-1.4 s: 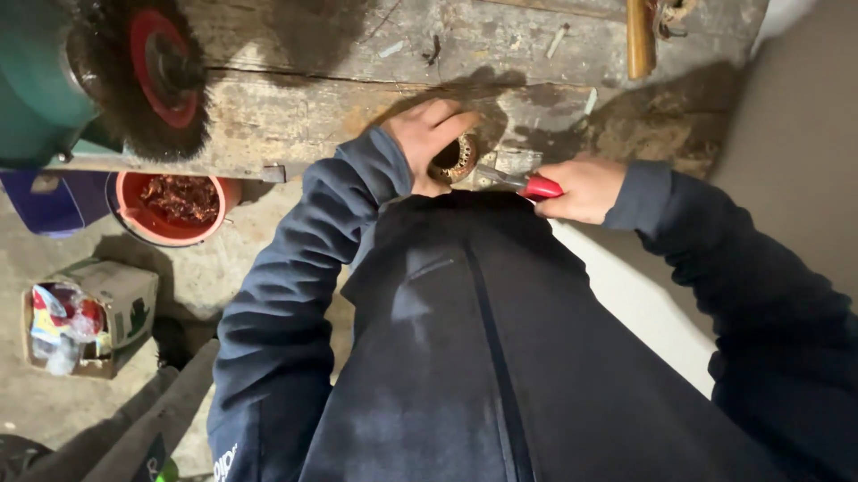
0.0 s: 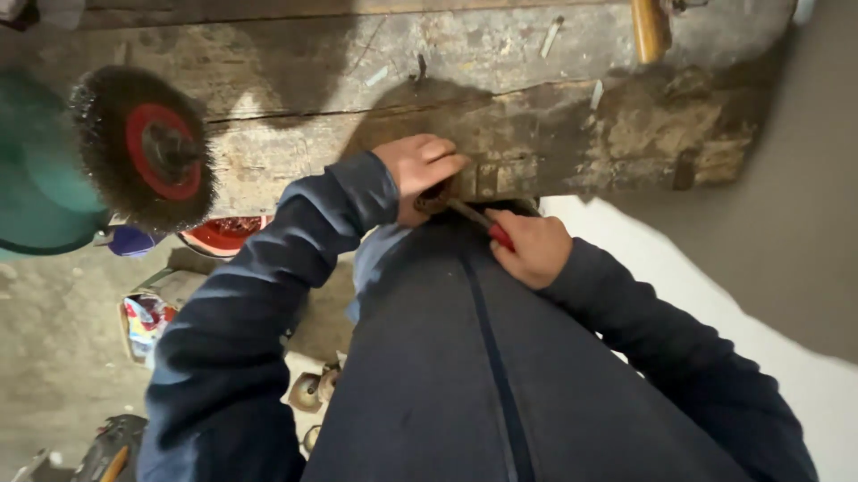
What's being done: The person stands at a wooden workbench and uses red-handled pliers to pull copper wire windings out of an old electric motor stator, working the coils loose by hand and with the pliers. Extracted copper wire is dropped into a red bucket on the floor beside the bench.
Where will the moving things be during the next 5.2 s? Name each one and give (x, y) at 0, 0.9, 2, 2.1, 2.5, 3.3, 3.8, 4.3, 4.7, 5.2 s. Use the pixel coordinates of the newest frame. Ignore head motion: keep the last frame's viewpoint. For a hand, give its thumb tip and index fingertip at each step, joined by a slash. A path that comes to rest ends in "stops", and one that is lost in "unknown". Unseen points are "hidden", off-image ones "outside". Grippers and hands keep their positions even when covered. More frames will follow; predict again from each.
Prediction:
red-handled pliers: (488, 225) (475, 216) (472, 212) (474, 211) (485, 225) (490, 266) (518, 241) (507, 234) (486, 230) (481, 220)
round motor stator: (434, 191) (434, 176) (436, 182) (434, 183) (441, 193) (446, 197) (459, 195) (443, 201) (439, 193) (436, 190)
bunch of copper wire: hidden hidden hidden hidden hidden hidden (469, 220) (469, 220) (449, 212) (450, 213)
left hand: (424, 213)/(466, 160) (435, 196)/(467, 149) (426, 205)/(465, 154) (426, 204)/(467, 148) (458, 218)/(432, 150) (470, 220)/(442, 167) (456, 209)/(456, 160) (431, 195)/(445, 166) (442, 213)/(441, 161) (438, 221)/(437, 153)
right hand: (494, 247)/(489, 213) (477, 240)/(482, 220) (461, 224)/(481, 206) (463, 229)/(483, 197) (479, 254)/(484, 207) (506, 291)/(492, 295) (540, 276)/(512, 273) (532, 264)/(505, 241) (487, 259)/(499, 215) (479, 243)/(499, 206)

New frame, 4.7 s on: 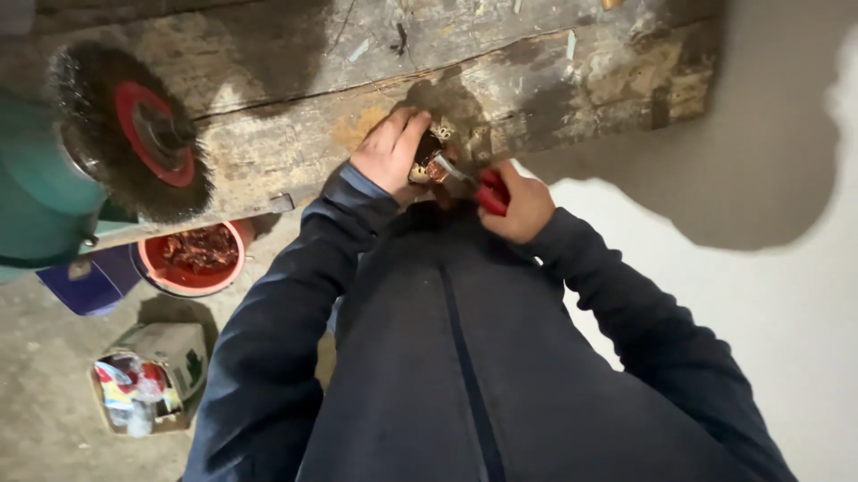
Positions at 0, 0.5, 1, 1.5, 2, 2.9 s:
red-handled pliers: (477, 189) (471, 180) (464, 198) (467, 207) (475, 218) (497, 199)
round motor stator: (428, 150) (425, 149) (423, 145) (421, 154) (434, 152) (446, 149)
bunch of copper wire: (438, 174) (439, 176) (430, 183) (431, 191) (441, 211) (468, 177)
left hand: (432, 172)/(426, 113) (429, 183)/(422, 108) (423, 158)/(422, 108) (420, 168)/(419, 123) (430, 170)/(433, 117) (460, 167)/(445, 138)
right hand: (482, 217)/(488, 173) (471, 202)/(487, 163) (503, 207)/(451, 216) (506, 219)/(466, 236) (482, 222)/(477, 189) (514, 224)/(490, 200)

